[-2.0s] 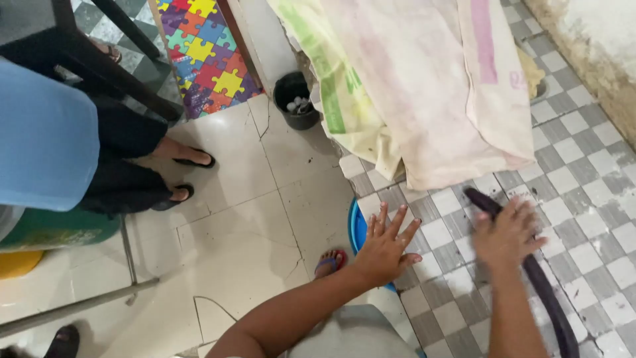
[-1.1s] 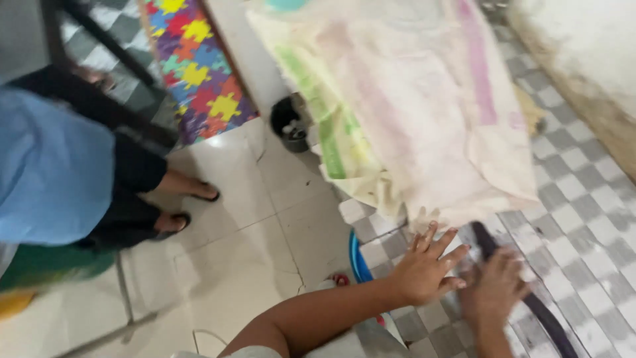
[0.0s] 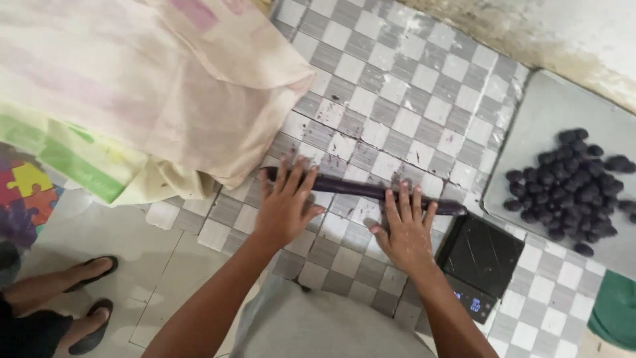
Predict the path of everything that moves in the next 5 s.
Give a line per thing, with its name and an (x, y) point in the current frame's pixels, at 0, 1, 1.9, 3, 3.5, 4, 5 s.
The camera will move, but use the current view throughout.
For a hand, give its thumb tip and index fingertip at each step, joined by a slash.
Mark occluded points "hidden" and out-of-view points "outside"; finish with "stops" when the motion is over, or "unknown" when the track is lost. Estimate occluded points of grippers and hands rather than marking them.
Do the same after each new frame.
long purple dough rope: (363, 190) (402, 210) (393, 225) (392, 224) (426, 255) (474, 283) (383, 213)
small purple dough piece: hidden hidden hidden (535, 289) (508, 270) (566, 301) (537, 280)
left hand: (324, 210)/(317, 167) (446, 268)/(458, 246) (414, 277)/(423, 271) (407, 289)/(404, 283) (434, 308)/(437, 304) (553, 342)/(555, 335) (407, 284)/(409, 278)
right hand: (369, 227)/(387, 190) (451, 259)/(460, 246) (541, 287)/(545, 277) (577, 317)/(577, 307) (501, 275)/(504, 264) (600, 331)/(582, 312) (479, 257)/(487, 238)

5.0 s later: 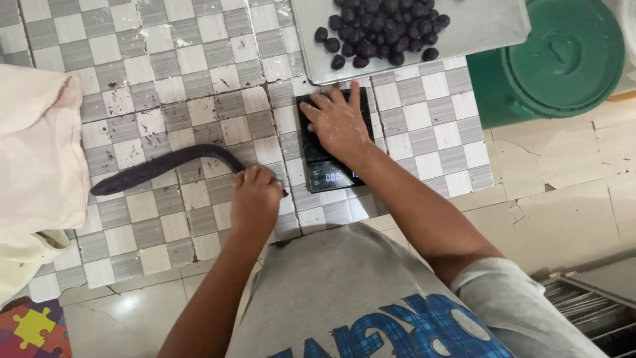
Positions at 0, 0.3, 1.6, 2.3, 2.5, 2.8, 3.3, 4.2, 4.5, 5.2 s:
small purple dough piece: (316, 110) (317, 110) hidden hidden hidden (332, 119) stops
small purple dough piece: hidden hidden (335, 122) (321, 141) (342, 134) (363, 128) (384, 133) (391, 127) (394, 124) (350, 147)
left hand: (278, 194)/(275, 188) (283, 192)/(278, 190) (284, 196)/(278, 197) (316, 187)/(285, 159) (297, 185)/(274, 161) (286, 177)/(278, 159) (291, 194)/(287, 188) (293, 184)/(287, 173) (303, 186)/(300, 180) (303, 181)/(293, 177)
right hand: (312, 127)/(303, 105) (317, 112)/(308, 99) (344, 103)/(333, 97) (320, 139)/(309, 118) (324, 128)/(320, 102) (351, 129)/(353, 118) (387, 135)/(384, 122) (402, 126)/(393, 121) (380, 127)/(380, 125) (344, 148)/(333, 135)

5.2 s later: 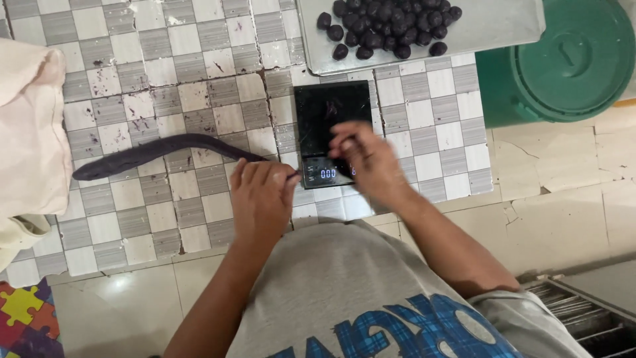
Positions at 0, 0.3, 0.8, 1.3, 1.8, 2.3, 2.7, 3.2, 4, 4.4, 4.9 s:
long purple dough rope: (186, 140) (181, 141) (184, 143) (184, 143) (184, 143) (184, 143) (184, 143) (184, 143) (185, 144) (174, 145) (171, 149)
small purple dough piece: (333, 107) (333, 107) (333, 107) (333, 107) (333, 107) (333, 107) (333, 107) (327, 124) (382, 155) (377, 153) (317, 183)
small purple dough piece: (350, 147) (349, 141) (349, 132) (349, 132) (350, 140) (337, 147) (416, 129) (386, 125) (341, 119) stops
left hand: (298, 177)/(288, 173) (261, 176)/(262, 157) (202, 159)/(249, 141) (248, 150)/(306, 129) (314, 154)/(305, 135) (330, 144)/(331, 149) (314, 136)/(312, 131) (326, 131)/(314, 124) (290, 179)/(285, 181) (295, 208)/(292, 203) (310, 190)/(303, 189)
right hand: (344, 145)/(332, 131) (329, 121)/(332, 98) (243, 192)/(235, 170) (286, 238)/(365, 95) (344, 150)/(344, 135) (329, 154)/(322, 133) (403, 138)/(405, 123) (338, 133)/(344, 97) (388, 137)/(380, 129) (383, 150)/(381, 135) (306, 194)/(307, 163)

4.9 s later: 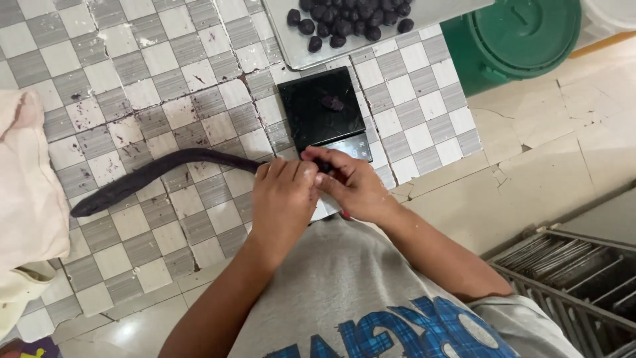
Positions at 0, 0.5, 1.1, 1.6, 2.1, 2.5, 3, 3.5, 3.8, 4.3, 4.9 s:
long purple dough rope: (174, 159) (184, 158) (184, 158) (184, 158) (177, 157) (184, 151) (184, 151) (184, 151) (184, 151) (184, 151) (176, 153)
small purple dough piece: (323, 165) (319, 109) (326, 109) (326, 109) (316, 107) (339, 107) (382, 108) hidden hidden hidden hidden
small purple dough piece: (333, 102) (334, 117) (335, 139) (388, 118) hidden hidden hidden hidden hidden (339, 167) hidden
left hand: (316, 175)/(310, 175) (296, 181)/(299, 168) (335, 144)/(336, 147) (301, 140)/(304, 136) (249, 188)/(256, 161) (258, 214)/(234, 157) (356, 131)/(359, 82) (301, 142)/(286, 119) (249, 134)/(294, 109) (292, 128)/(349, 90) (278, 107)/(256, 76)
right hand: (314, 179)/(309, 150) (314, 121)/(315, 93) (345, 150)/(334, 135) (369, 123)/(370, 108) (314, 115)/(313, 99) (321, 152)/(313, 93) (425, 61)/(375, 67) (341, 109)/(343, 63) (311, 201)/(284, 168) (335, 117)/(382, 62) (393, 46)/outside

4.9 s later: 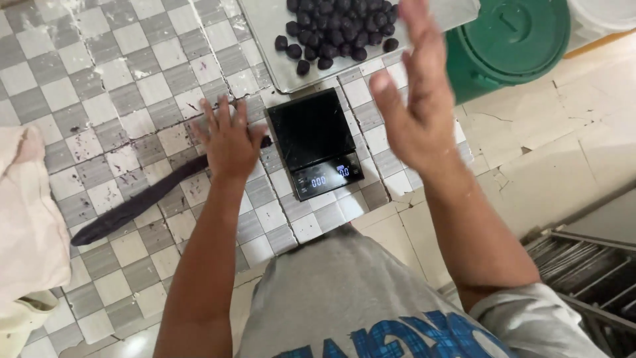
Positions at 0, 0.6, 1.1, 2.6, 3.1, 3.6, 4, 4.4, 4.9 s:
long purple dough rope: (171, 181) (166, 185) (155, 194) (163, 187) (164, 188) (170, 182) (159, 190) stops
small purple dough piece: hidden (264, 189) (324, 130) (313, 136) stops
small purple dough piece: hidden hidden hidden hidden hidden (321, 116) (321, 116) (301, 135) (262, 173)
left hand: (268, 132)/(246, 104) (259, 195)/(255, 183) (249, 222)/(233, 194) (244, 211)/(239, 201) (254, 208)/(245, 198) (271, 203)/(270, 214) (228, 202)/(225, 194) (238, 211)/(237, 206) (255, 192)/(260, 188)
right hand: (368, 80)/(398, 22) (251, 201)/(249, 179) (313, 131)/(315, 120) (374, 81)/(356, 117) (322, 143)/(307, 126) (266, 227)/(259, 202) (366, 144)/(369, 129) (287, 149)/(284, 133) (261, 181)/(256, 169)

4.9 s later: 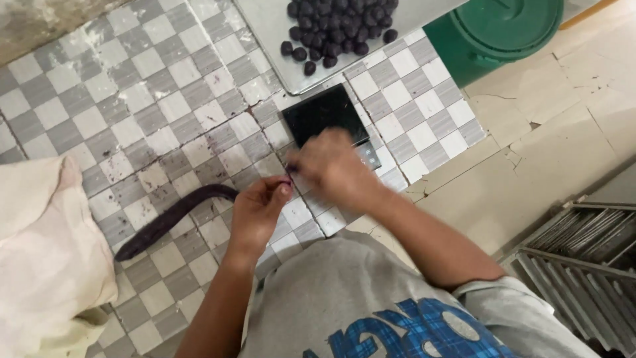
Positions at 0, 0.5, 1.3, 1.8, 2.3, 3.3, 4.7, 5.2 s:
long purple dough rope: (194, 197) (194, 197) (202, 196) (202, 197) (194, 199) (209, 196) stops
small purple dough piece: (333, 128) (333, 128) (325, 153) (341, 138) (358, 124) (353, 139) hidden hidden
small purple dough piece: (292, 167) (305, 147) (327, 112) stops
left hand: (288, 186)/(290, 183) (284, 191)/(282, 193) (298, 198)/(288, 187) (291, 202)/(291, 208) (267, 216)/(258, 190) (230, 260)/(214, 181) (254, 205)/(244, 158) (272, 183)/(304, 154)
right hand: (294, 173)/(287, 163) (307, 181)/(299, 172) (322, 159)/(324, 146) (287, 212)/(283, 198) (339, 125)/(342, 106) (280, 220)/(263, 155) (318, 169)/(313, 160) (276, 295)/(236, 258)

